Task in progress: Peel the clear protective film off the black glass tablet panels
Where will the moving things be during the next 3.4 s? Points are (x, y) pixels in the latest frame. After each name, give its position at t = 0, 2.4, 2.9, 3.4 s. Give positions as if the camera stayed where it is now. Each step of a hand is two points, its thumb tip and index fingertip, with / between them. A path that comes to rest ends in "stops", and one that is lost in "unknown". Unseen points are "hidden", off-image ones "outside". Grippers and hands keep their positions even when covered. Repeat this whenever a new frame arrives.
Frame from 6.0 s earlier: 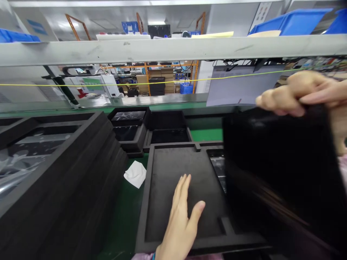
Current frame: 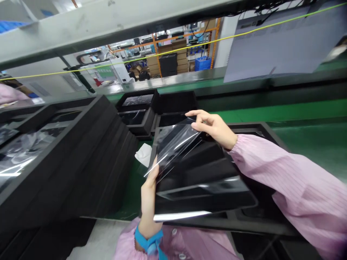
black glass tablet panel: (198, 177) outside outside outside
black glass tablet panel: (266, 195) hidden (275, 179) hidden
left hand: (161, 167)/(160, 154) outside unknown

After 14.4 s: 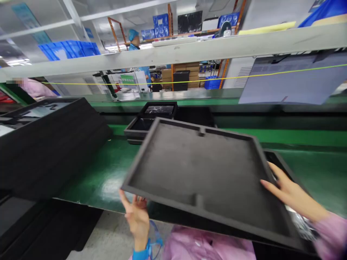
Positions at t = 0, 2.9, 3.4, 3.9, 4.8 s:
black foam tray: (202, 173) (124, 169) stops
blue ballpoint pen: hidden (216, 38) (273, 22) outside (242, 155)
yellow paper notepad: hidden (288, 21) (301, 24) (319, 29) (226, 181)

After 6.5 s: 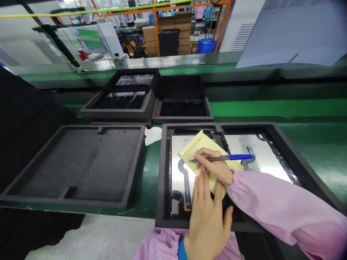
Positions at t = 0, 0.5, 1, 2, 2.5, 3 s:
right hand: (193, 155)/(196, 161) (197, 157)/(210, 163) (199, 158)/(212, 163) (201, 157)/(212, 161) (201, 156)/(212, 161) (201, 159)/(213, 162)

